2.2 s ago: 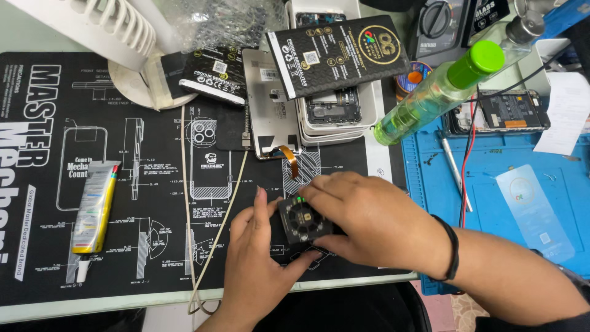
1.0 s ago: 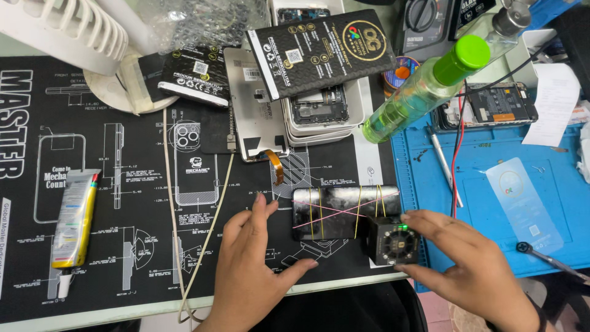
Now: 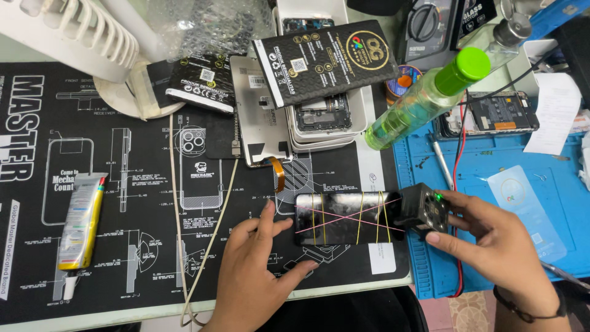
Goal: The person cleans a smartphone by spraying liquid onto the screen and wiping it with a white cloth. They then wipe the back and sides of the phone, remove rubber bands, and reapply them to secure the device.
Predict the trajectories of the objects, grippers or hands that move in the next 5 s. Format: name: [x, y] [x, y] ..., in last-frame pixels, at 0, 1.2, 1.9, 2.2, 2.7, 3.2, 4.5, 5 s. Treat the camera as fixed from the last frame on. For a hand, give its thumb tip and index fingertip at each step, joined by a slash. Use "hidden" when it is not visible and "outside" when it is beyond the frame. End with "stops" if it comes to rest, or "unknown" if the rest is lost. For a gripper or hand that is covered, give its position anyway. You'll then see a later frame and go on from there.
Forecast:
small black cube lamp with fan: [423, 210] [297, 239] [306, 249] [348, 251] [371, 249] [420, 211] [314, 194] [298, 223]
left hand: [312, 267]/[267, 201] [314, 273]/[251, 200] [318, 286]/[250, 200] [320, 288]/[254, 202] [321, 287]/[255, 200] [320, 282]/[258, 200] [319, 281]/[254, 201] [319, 283]/[251, 201]
right hand: [432, 236]/[438, 195] [313, 265]/[292, 210] [328, 277]/[306, 223] [370, 274]/[353, 229] [390, 275]/[386, 227] [429, 240]/[438, 195] [326, 223]/[322, 175] [312, 250]/[300, 198]

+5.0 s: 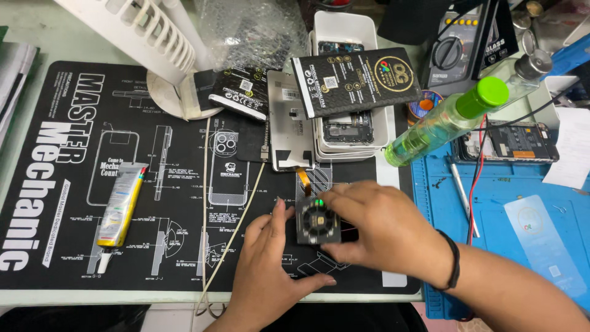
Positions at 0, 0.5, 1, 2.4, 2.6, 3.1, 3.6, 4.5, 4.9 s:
small black cube lamp with fan: [318, 222] [331, 254] [335, 256] [436, 245] [435, 229] [418, 200] [325, 200] [290, 189] [194, 177]
left hand: [332, 284]/[276, 199] [331, 284]/[279, 201] [334, 291]/[282, 199] [333, 290]/[281, 199] [334, 292]/[282, 200] [333, 288]/[283, 200] [332, 282]/[278, 198] [334, 274]/[299, 221] [332, 275]/[307, 223]
right hand: [329, 249]/[322, 199] [352, 279]/[341, 233] [352, 283]/[348, 238] [446, 272]/[455, 228] [446, 260]/[454, 216] [427, 225]/[427, 181] [336, 229]/[330, 180] [302, 226]/[305, 162] [211, 197]/[205, 162]

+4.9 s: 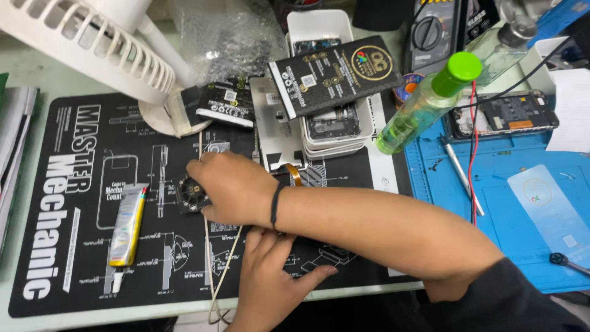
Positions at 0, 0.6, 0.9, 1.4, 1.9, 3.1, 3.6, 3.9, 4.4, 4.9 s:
small black cube lamp with fan: [192, 193] [204, 190] stops
blue smartphone: hidden [362, 225] [372, 222] [344, 236] [355, 227] [316, 205] [338, 223] [340, 226] [344, 226] [343, 245]
pink rubber band: [359, 221] [359, 221] [359, 221] [359, 221] [355, 204] [399, 181] [400, 165] stops
yellow rubber band: [337, 217] [337, 217] [337, 217] [337, 217] [337, 217] [337, 217] [322, 190] [321, 193] [334, 191] [365, 167]
left hand: [331, 271]/[302, 223] [330, 271]/[297, 224] [317, 260]/[269, 207] [323, 228]/[339, 208] [353, 248]/[362, 221] [311, 217]/[322, 185] [327, 233]/[339, 206] [330, 235]/[344, 215] [329, 239]/[352, 206] [335, 259]/[356, 238]
right hand: [209, 209]/[200, 178] [379, 261]/[361, 191] [385, 258]/[387, 189] [355, 272]/[377, 222] [382, 200]/[391, 160] [415, 177]/[413, 163] [366, 213]/[345, 174] [358, 207]/[346, 172] [380, 201]/[388, 180] [385, 164]/[389, 149]

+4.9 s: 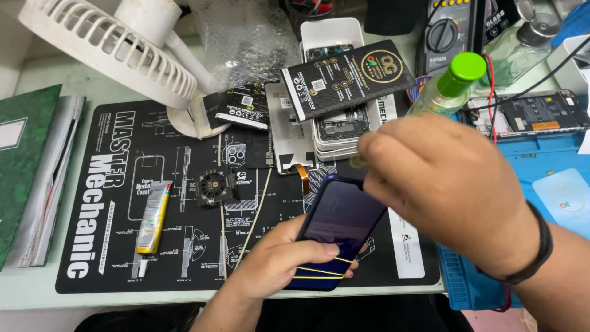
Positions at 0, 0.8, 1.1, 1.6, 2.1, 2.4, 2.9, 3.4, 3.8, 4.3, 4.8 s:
blue smartphone: [332, 232] [312, 200] [318, 197] [278, 192] [248, 180] [287, 192] [348, 204] [331, 232] [321, 224] [315, 218] [322, 230]
yellow rubber band: [358, 161] [372, 166] stops
yellow rubber band: [323, 270] [310, 243] [314, 246] [312, 230] [365, 232] [374, 171] stops
left hand: [331, 249]/[355, 232] [305, 201]/[319, 183] [309, 192]/[324, 182] [266, 192]/[297, 171] [228, 184]/[252, 156] [267, 193]/[297, 172] [278, 228]/[275, 181] [331, 259]/[318, 186] [324, 241]/[300, 176] [322, 240]/[296, 177] [332, 273]/[301, 164]
right hand: [372, 157]/[371, 142] [338, 239]/[322, 215] [328, 235]/[317, 210] [348, 234]/[346, 224] [370, 238]/[357, 228] [361, 236]/[364, 184] [360, 265]/[364, 184] [360, 287]/[340, 212] [347, 266]/[368, 238] [349, 261]/[368, 238] [345, 282]/[349, 268]

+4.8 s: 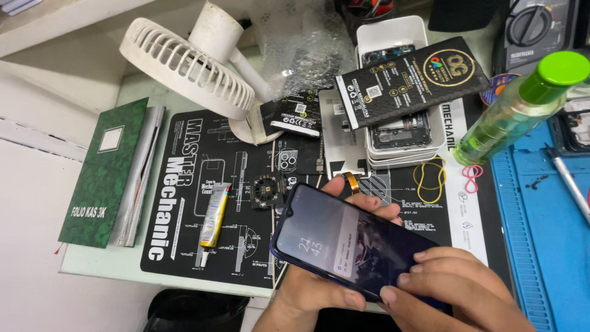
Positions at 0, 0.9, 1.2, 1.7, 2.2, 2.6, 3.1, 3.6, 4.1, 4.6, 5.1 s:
blue smartphone: [360, 249] [340, 233] [343, 238] [339, 236] [340, 236] [339, 235] [342, 238] [340, 237] [353, 247] [354, 240] [344, 225]
left hand: [366, 299]/[340, 177] [331, 229]/[312, 195] [331, 232]/[313, 193] [334, 237]/[316, 199] [332, 239]/[317, 201] [331, 236]/[319, 206] [329, 236]/[320, 208] [324, 230]/[314, 210] [359, 293]/[346, 203] [357, 273]/[333, 197] [333, 223]/[322, 193]
right hand: [386, 306]/[389, 293] [365, 269]/[384, 245] [361, 268]/[379, 245] [358, 260]/[372, 245] [355, 261]/[369, 244] [355, 263]/[364, 237] [353, 268]/[365, 241] [357, 262]/[369, 242] [381, 235]/[369, 232] [378, 227]/[368, 224] [359, 251]/[374, 229]

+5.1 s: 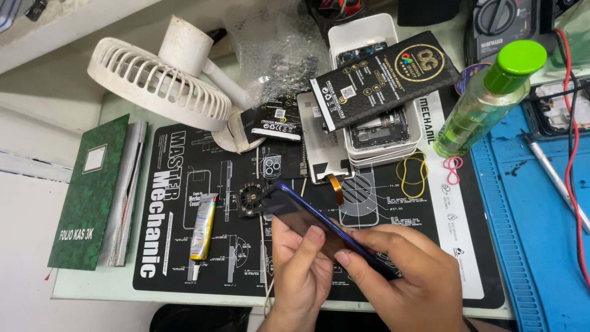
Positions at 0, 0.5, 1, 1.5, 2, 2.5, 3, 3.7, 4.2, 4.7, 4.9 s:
blue smartphone: [327, 231] [332, 232] [321, 226] [321, 233] [334, 239] [374, 272] [383, 285] [301, 232] [307, 240] [335, 234] [335, 226]
yellow rubber band: [413, 178] [413, 178] [413, 178] [413, 178] [413, 178] [413, 178] [413, 178] [409, 179] [463, 226] [446, 200] [446, 200]
left hand: [317, 229]/[304, 198] [323, 233]/[312, 205] [310, 227]/[297, 200] [307, 232]/[293, 210] [350, 250]/[328, 211] [369, 283]/[367, 261] [375, 288]/[376, 268] [293, 232]/[313, 209] [272, 234]/[322, 214] [307, 231]/[326, 205] [330, 245]/[330, 207]
right hand: [343, 256]/[356, 232] [346, 258]/[360, 238] [358, 264]/[377, 238] [360, 273]/[374, 251] [367, 263]/[377, 232] [387, 287]/[394, 249] [393, 303]/[400, 268] [433, 193]/[422, 187] [466, 186]/[468, 170] [381, 260]/[390, 211] [368, 282]/[363, 194]

